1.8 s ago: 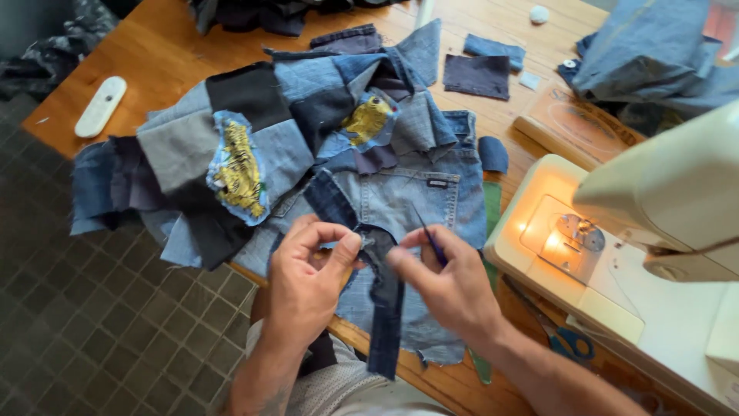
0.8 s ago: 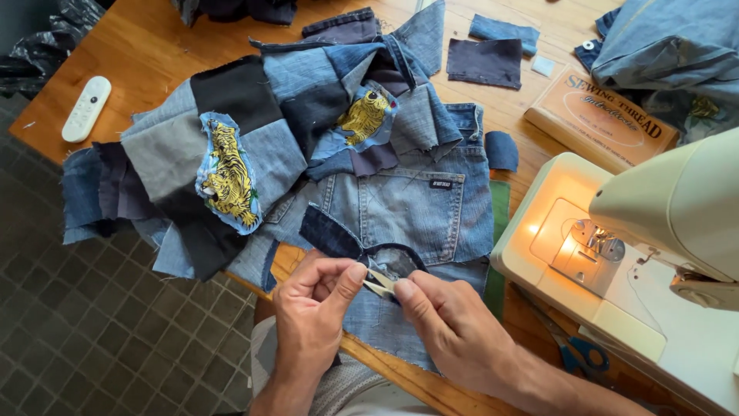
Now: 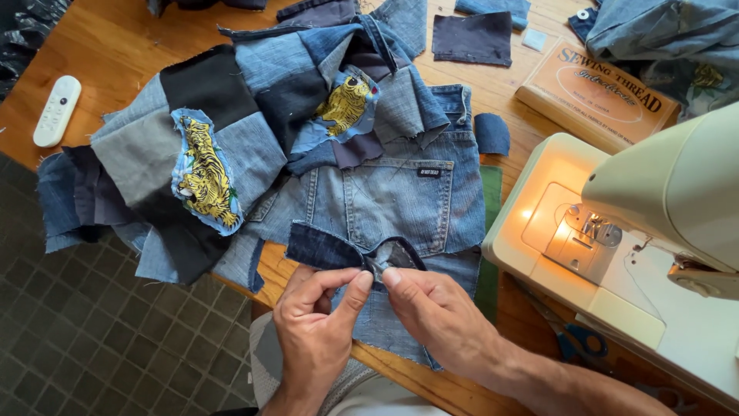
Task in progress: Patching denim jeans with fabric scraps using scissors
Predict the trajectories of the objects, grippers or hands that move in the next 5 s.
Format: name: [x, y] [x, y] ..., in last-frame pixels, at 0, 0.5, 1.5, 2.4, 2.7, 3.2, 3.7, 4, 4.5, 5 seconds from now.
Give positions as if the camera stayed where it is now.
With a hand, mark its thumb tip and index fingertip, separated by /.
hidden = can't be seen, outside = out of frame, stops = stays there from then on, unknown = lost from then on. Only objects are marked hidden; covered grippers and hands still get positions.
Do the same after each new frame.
blue-handled thread snips: [379, 270] [383, 270] [421, 248] [416, 262] [423, 286] [378, 285] stops
dark denim waistband strip: [383, 252] [385, 252] [388, 279] [388, 298] [383, 285] [374, 280] stops
left hand: [366, 279]/[361, 275] [370, 280]/[364, 277] [368, 292]/[370, 298] [366, 298]/[364, 293] [357, 286]/[353, 275] [364, 284]/[360, 281] [368, 285]/[363, 284] [367, 286]/[362, 286] [362, 282]/[356, 278] [370, 286]/[365, 286]
right hand: [386, 271]/[416, 315] [389, 267]/[420, 308] [394, 257]/[404, 267] [391, 272]/[396, 282] [417, 289]/[411, 285] [389, 313]/[386, 277] [390, 288]/[414, 323] [389, 283]/[416, 338] stops

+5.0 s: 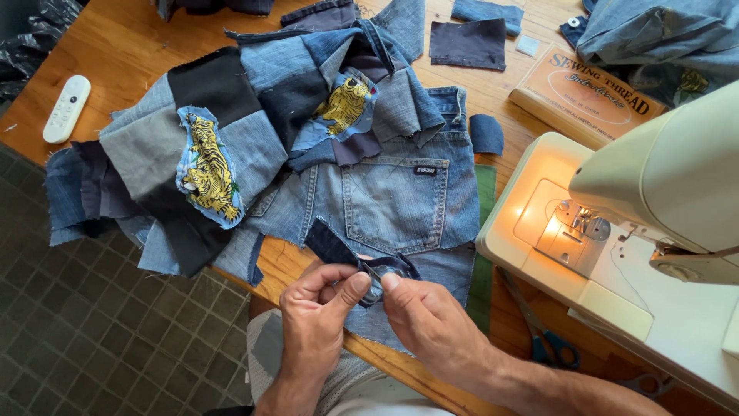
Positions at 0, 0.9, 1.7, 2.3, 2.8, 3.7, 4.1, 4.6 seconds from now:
blue-handled thread snips: [379, 278] [404, 259] [376, 271] [377, 270] [384, 266] [395, 272] [405, 259] [393, 274]
left hand: [366, 279]/[361, 279] [351, 276]/[352, 276] [362, 279]/[360, 278] [360, 277]/[358, 276] [361, 278]/[359, 280] [376, 286]/[361, 284] [366, 282]/[364, 278] [360, 273]/[361, 268]
right hand: [386, 275]/[409, 327] [383, 270]/[397, 267] [382, 276]/[420, 311] [382, 274]/[418, 316] [392, 265]/[422, 308] [383, 286]/[409, 296] [387, 279]/[406, 270] [386, 289]/[401, 252]

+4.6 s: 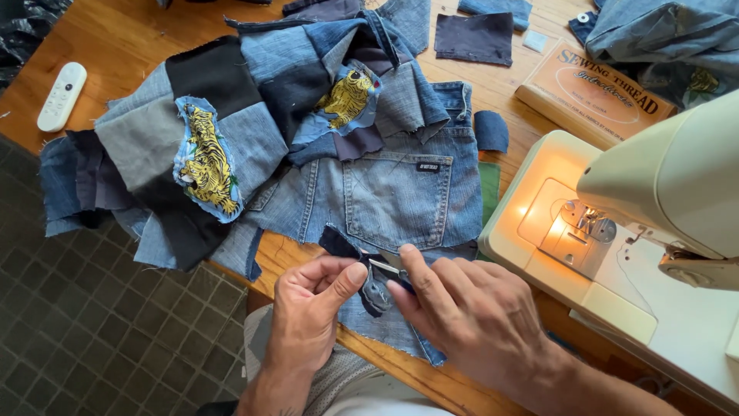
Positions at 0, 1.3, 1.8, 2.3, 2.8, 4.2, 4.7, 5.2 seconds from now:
blue-handled thread snips: [396, 274] [393, 265] [414, 264] [430, 258] [388, 278] [391, 287] [391, 271] [390, 274]
left hand: [361, 271]/[363, 265] [377, 269]/[374, 268] [377, 277]/[378, 277] [364, 275]/[367, 273] [367, 278]/[368, 280] [358, 279]/[358, 278] [371, 282]/[373, 285] [371, 283]/[372, 289]
right hand: [389, 289]/[405, 251] [402, 266]/[419, 310] [397, 275]/[385, 266] [409, 265]/[455, 292] [393, 280]/[434, 323] [399, 289]/[431, 333] [396, 271]/[434, 330] [395, 277]/[426, 321]

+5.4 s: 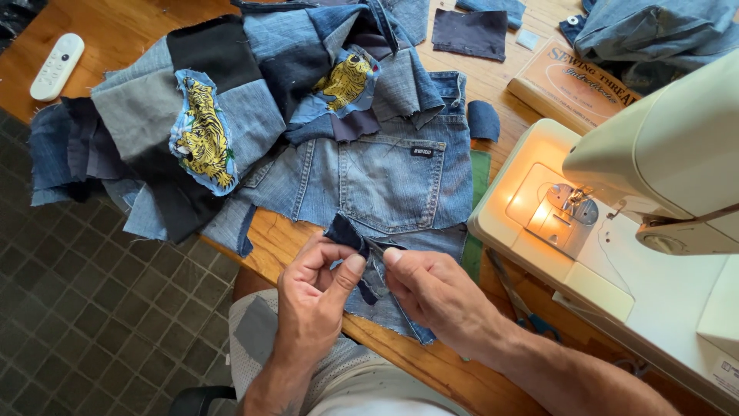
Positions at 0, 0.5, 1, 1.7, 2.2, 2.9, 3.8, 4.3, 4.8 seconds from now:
blue-handled thread snips: [380, 248] [421, 227] [402, 251] [383, 263] [378, 254] [379, 254] [378, 254] [376, 254] [397, 254]
dark denim waistband strip: [369, 263] [388, 275] [381, 286] [371, 262] [373, 264] [374, 264] [375, 262] [375, 256] [367, 260]
left hand: [359, 257]/[360, 265] [355, 273]/[359, 273] [370, 269]/[364, 266] [359, 247]/[357, 244] [363, 251]/[364, 252] [368, 254]/[367, 258] [369, 253]/[375, 254] [368, 255]/[372, 255] [351, 247]/[357, 245]
right hand: [385, 252]/[417, 297] [396, 236]/[400, 246] [385, 263]/[383, 266] [389, 264]/[411, 310] [382, 255]/[409, 297] [383, 255]/[411, 297] [384, 255]/[410, 293] [381, 265]/[410, 295] [380, 266]/[409, 267]

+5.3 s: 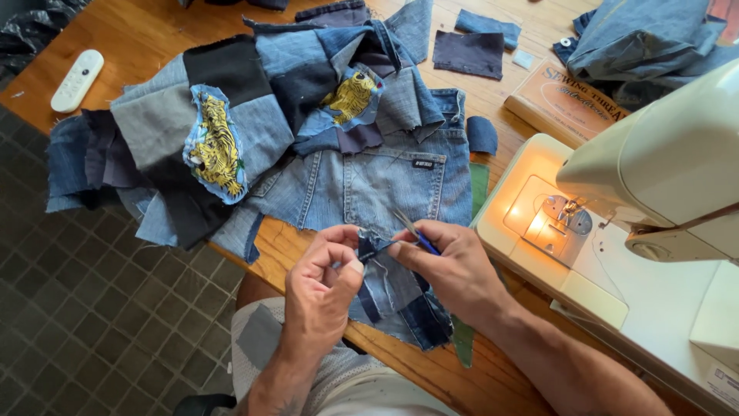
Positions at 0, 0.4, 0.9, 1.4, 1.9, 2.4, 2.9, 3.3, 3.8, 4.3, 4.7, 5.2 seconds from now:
blue-handled thread snips: [418, 235] [406, 254] [383, 256] [382, 258] [383, 255] [382, 257] [378, 274] [385, 265] [379, 260] [453, 229] [443, 238] [447, 223]
dark denim waistband strip: [388, 283] [388, 289] [375, 274] [375, 280] [373, 278] [374, 279] [367, 277] [376, 276] [364, 283] [406, 280] [391, 264] [388, 255]
left hand: [359, 262]/[360, 274] [368, 268]/[362, 267] [365, 247]/[369, 251] [370, 255]/[375, 261] [364, 249]/[368, 254] [365, 254]/[370, 260] [352, 251]/[359, 256] [369, 259]/[369, 265] [339, 248]/[348, 252] [345, 274]/[350, 281] [395, 269]/[378, 238] [365, 239]/[363, 225]
right hand: [390, 246]/[396, 255] [383, 261]/[393, 277] [392, 253]/[392, 295] [389, 259]/[398, 302] [390, 259]/[398, 305] [390, 263]/[401, 304] [388, 277]/[391, 318] [391, 272]/[400, 303] [387, 268]/[399, 299] [421, 230]/[430, 244] [412, 236]/[413, 241] [406, 224]/[409, 217]

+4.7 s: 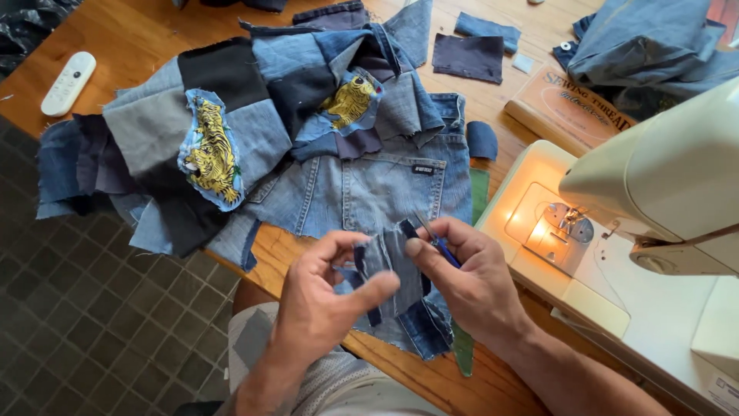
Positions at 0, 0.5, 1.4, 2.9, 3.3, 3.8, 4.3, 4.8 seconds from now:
blue-handled thread snips: [443, 248] [447, 232] [462, 116] [370, 288] [360, 283] [382, 269] [395, 266] [402, 266]
dark denim waistband strip: [390, 275] [387, 265] [357, 216] [348, 243] [348, 248] [342, 242] [345, 243] [353, 243]
left hand: [395, 279]/[377, 247] [364, 249]/[362, 234] [340, 270]/[338, 274] [350, 255]/[339, 265] [350, 255]/[337, 268] [335, 247]/[335, 262] [321, 224]/[331, 244] [347, 286]/[328, 299]
right hand: [412, 247]/[412, 251] [406, 233]/[408, 226] [445, 117]/[466, 135] [367, 302]/[392, 300] [363, 295]/[393, 303] [362, 282]/[378, 277] [368, 263]/[373, 279] [382, 266]/[392, 285]

